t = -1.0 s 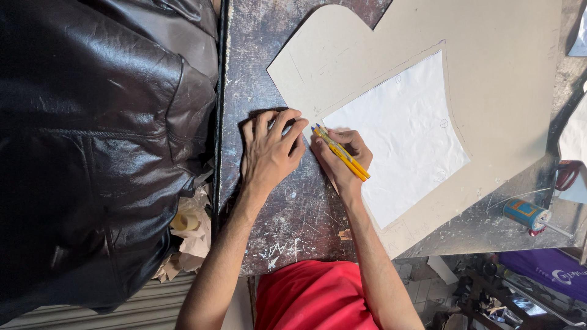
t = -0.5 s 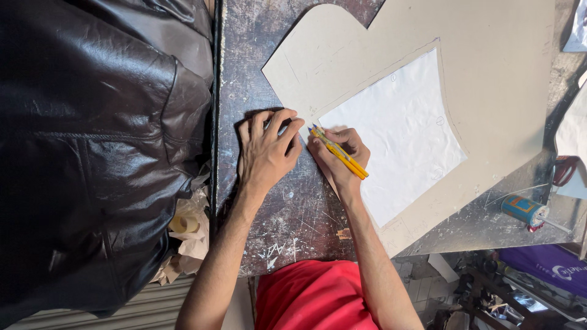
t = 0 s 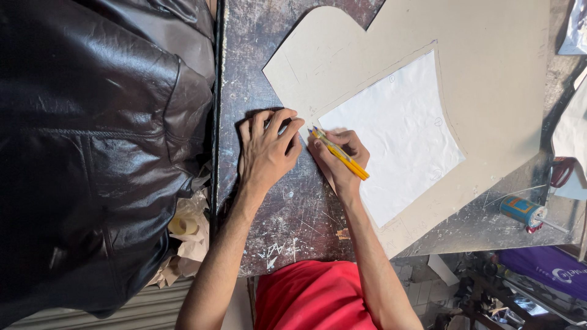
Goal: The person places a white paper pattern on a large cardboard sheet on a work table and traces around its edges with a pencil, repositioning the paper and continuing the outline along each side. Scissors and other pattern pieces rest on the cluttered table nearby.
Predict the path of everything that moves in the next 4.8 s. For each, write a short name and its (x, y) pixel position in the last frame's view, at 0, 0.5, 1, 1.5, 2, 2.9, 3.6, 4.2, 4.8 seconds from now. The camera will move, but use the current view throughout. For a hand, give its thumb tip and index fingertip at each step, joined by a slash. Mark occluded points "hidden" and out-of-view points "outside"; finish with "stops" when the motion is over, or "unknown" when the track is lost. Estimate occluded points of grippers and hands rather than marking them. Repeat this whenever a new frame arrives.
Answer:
pair of yellow pens taped together: (340, 154) (349, 153) (341, 151) (340, 150) (338, 150) (340, 153) (339, 154) (390, 213) (401, 248)
left hand: (296, 139)/(300, 122) (296, 138)/(299, 122) (296, 138)/(299, 122) (296, 137)/(299, 123) (296, 137)/(299, 122) (296, 136)/(299, 121) (295, 136)/(298, 120) (294, 135)/(296, 122) (291, 81)/(290, 50)
right hand: (322, 144)/(327, 139) (327, 142)/(335, 137) (322, 142)/(327, 135) (321, 141)/(327, 136) (320, 140)/(326, 137) (322, 143)/(328, 140) (321, 142)/(328, 139) (372, 202)/(378, 195) (385, 235)/(392, 229)

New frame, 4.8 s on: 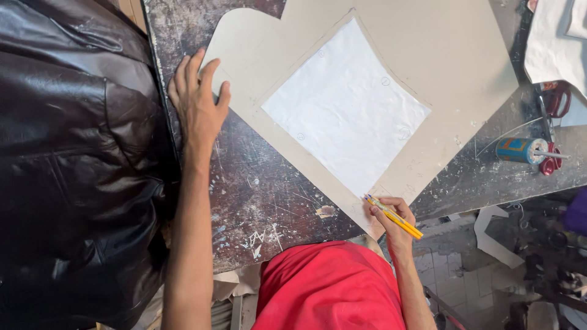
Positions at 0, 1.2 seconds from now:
pair of yellow pens taped together: (394, 217) (302, 120)
left hand: (230, 81)/(217, 54) (226, 70)/(202, 39)
right hand: (375, 208)/(381, 201) (283, 124)/(283, 112)

